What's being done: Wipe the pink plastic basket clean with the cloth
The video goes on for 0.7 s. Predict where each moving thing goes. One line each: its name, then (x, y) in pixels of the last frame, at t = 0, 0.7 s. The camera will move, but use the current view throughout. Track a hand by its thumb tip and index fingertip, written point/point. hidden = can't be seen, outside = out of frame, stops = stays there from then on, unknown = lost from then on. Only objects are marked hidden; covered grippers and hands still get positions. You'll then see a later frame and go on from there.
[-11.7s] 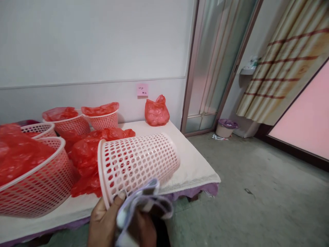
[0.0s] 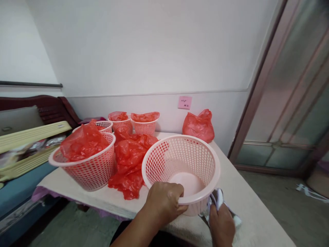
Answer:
left hand: (183, 205)/(178, 200) (190, 200)/(183, 196)
right hand: (214, 204)/(213, 206) (213, 215)/(214, 219)

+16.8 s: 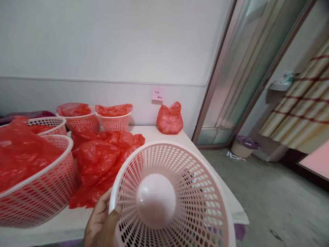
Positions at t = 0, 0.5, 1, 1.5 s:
empty pink plastic basket: (170, 200) (158, 204) (151, 200) (147, 208)
left hand: (122, 197)/(117, 185) (127, 208)/(122, 190) (123, 188)/(117, 176) (119, 198)/(114, 186)

